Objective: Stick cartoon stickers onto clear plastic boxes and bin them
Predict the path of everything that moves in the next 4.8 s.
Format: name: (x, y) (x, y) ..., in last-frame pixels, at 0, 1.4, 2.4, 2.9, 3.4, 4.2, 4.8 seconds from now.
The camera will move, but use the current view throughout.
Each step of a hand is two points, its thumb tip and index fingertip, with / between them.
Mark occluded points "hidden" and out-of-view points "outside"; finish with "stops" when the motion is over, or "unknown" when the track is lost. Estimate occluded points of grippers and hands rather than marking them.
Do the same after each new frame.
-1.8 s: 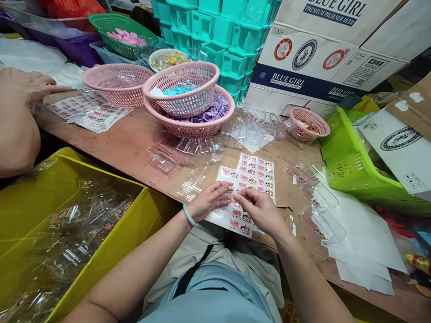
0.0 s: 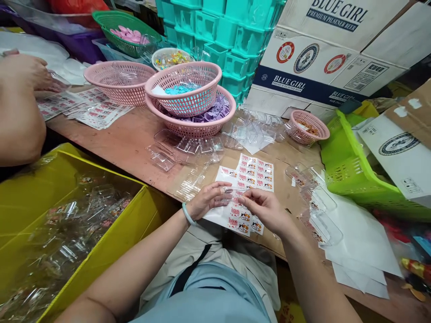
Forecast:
clear plastic box: (230, 194) (231, 193) (361, 222) (351, 221) stops
partly used cartoon sticker sheet: (229, 213) (229, 213) (229, 213) (233, 205) (238, 215) (242, 215) (244, 206)
cartoon sticker: hidden hidden hidden hidden hidden (247, 175) (270, 169)
left hand: (225, 189)/(230, 184) (235, 197)/(232, 187) (278, 250)/(284, 232) (237, 181)/(232, 175) (235, 184)/(239, 189) (241, 188)/(250, 185) (237, 186)/(242, 179)
right hand: (240, 197)/(246, 207) (239, 196)/(240, 204) (355, 220)/(384, 230) (238, 196)/(240, 182) (235, 183)/(231, 179) (253, 176)/(247, 175) (280, 167)/(275, 166)

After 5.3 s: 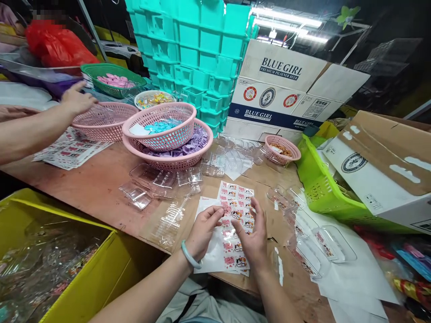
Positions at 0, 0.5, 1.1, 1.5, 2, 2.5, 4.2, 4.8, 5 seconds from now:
clear plastic box: hidden (253, 159) (217, 218) (220, 237) (216, 233) (216, 231) (249, 226) (320, 215) (320, 215)
partly used cartoon sticker sheet: (221, 238) (221, 238) (221, 238) (221, 238) (221, 238) (221, 238) (221, 238) (224, 237) (209, 228)
cartoon sticker: (229, 218) hidden hidden hidden (222, 233) (222, 232) (251, 228) (320, 215) (320, 215)
left hand: (227, 208)/(228, 212) (233, 212)/(234, 210) (204, 202)/(217, 208) (214, 219)/(225, 221) (212, 225)/(218, 223) (211, 227)/(217, 223) (244, 241)/(245, 219) (211, 218)/(208, 210) (206, 211)/(209, 207)
right hand: (232, 219)/(242, 201) (249, 157)/(261, 154) (221, 247)/(223, 246) (239, 229)/(234, 226) (225, 235)/(225, 241) (220, 235)/(222, 241) unknown

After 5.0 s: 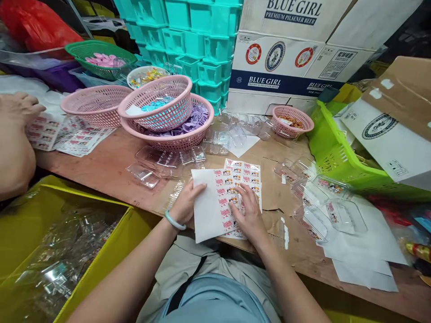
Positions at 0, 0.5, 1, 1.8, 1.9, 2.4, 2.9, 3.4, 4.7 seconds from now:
clear plastic box: hidden hidden hidden hidden hidden hidden hidden (244, 129) (263, 171)
partly used cartoon sticker sheet: (214, 203) (205, 201) (209, 199) (228, 196) (230, 197) (228, 204) stops
cartoon sticker: hidden hidden hidden (265, 209) (276, 207) (238, 203) (262, 156) hidden (276, 168)
left hand: (209, 186)/(213, 183) (209, 213)/(212, 206) (227, 216)/(233, 212) (243, 217)/(244, 206) (239, 219)/(240, 209) (226, 211)/(230, 207) (227, 190)/(228, 186) (233, 190)/(233, 190) (218, 196)/(217, 183)
right hand: (233, 203)/(234, 189) (225, 234)/(226, 215) (238, 224)/(238, 213) (269, 210)/(265, 208) (288, 205)/(283, 205) (239, 212)/(235, 202) (250, 158)/(256, 152) (239, 142)/(259, 127) (257, 175)/(270, 159)

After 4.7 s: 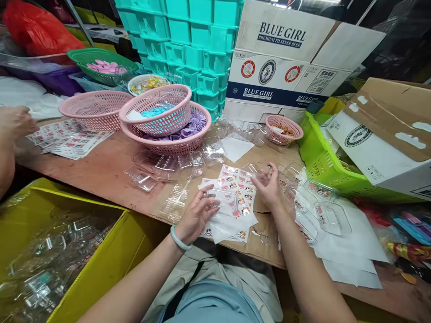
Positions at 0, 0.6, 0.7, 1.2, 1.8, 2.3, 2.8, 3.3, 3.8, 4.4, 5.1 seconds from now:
clear plastic box: (257, 173) (226, 208) (226, 208) (226, 209) (224, 209) (233, 208) (292, 216) (352, 224) stops
partly used cartoon sticker sheet: (229, 208) (229, 208) (229, 208) (229, 208) (229, 208) (229, 208) (229, 208) (226, 213) (228, 222) stops
cartoon sticker: (269, 170) (236, 206) (235, 206) (231, 208) (228, 208) (235, 209) (287, 216) (340, 222) stops
left hand: (215, 197)/(213, 185) (217, 204)/(218, 195) (216, 204)/(218, 194) (215, 205)/(218, 196) (218, 207)/(218, 197) (228, 212)/(222, 199) (248, 234)/(251, 217) (217, 193)/(214, 182) (219, 197)/(219, 198) (225, 192)/(225, 202) (222, 195)/(220, 204)
right hand: (251, 178)/(263, 163) (237, 203)/(236, 206) (236, 204)/(236, 207) (233, 205)/(232, 210) (232, 205)/(230, 210) (240, 207)/(255, 195) unknown

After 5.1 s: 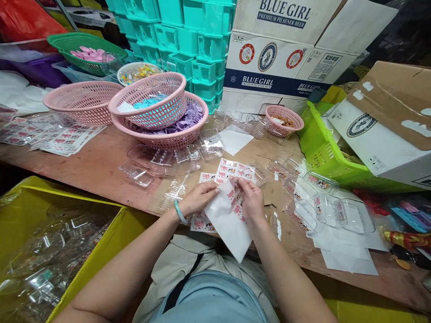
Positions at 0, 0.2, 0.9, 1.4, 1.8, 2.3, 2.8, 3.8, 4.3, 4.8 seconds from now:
clear plastic box: (258, 175) (260, 175) (268, 178) (230, 194) (221, 193) (221, 192) (219, 193) (218, 194) (233, 192) (366, 205)
partly used cartoon sticker sheet: (230, 218) (224, 214) (218, 215) stops
cartoon sticker: (235, 182) (256, 174) (275, 173) (247, 166) (239, 188) (226, 194) (222, 196) (221, 196) (233, 192) (365, 206)
left hand: (222, 190)/(219, 199) (212, 186)/(210, 190) (232, 204)/(232, 192) (218, 188)/(225, 176) (212, 193)/(211, 185) (211, 194)/(211, 186) (211, 194)/(211, 186) (218, 199)/(211, 189) (229, 202)/(222, 187) (255, 251)/(263, 233)
right hand: (241, 177)/(237, 178) (267, 172)/(263, 172) (258, 181)/(264, 172) (242, 195)/(245, 175) (242, 192)/(243, 189) (227, 196)/(227, 201) (224, 196)/(225, 203) (224, 197)/(226, 205) (240, 196)/(246, 183) (351, 198)/(384, 201)

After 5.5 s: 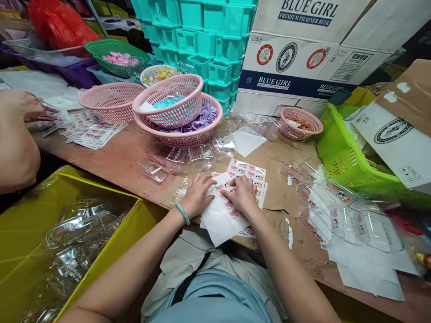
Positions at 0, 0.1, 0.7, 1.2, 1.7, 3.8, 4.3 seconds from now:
clear plastic box: hidden hidden hidden hidden hidden (296, 139) (287, 148)
partly used cartoon sticker sheet: (223, 210) (224, 211) (219, 209) (221, 203) (219, 203) (224, 184) (224, 184)
left hand: (214, 195)/(219, 187) (212, 204)/(211, 199) (216, 251)/(226, 230) (214, 218)/(220, 209) (222, 221)/(224, 213) (248, 199)/(248, 201) (254, 197)/(256, 165)
right hand: (224, 190)/(230, 187) (227, 187)/(230, 190) (228, 238)/(219, 226) (224, 225)/(227, 211) (231, 221)/(226, 217) (297, 131)/(320, 123) (299, 150)/(310, 136)

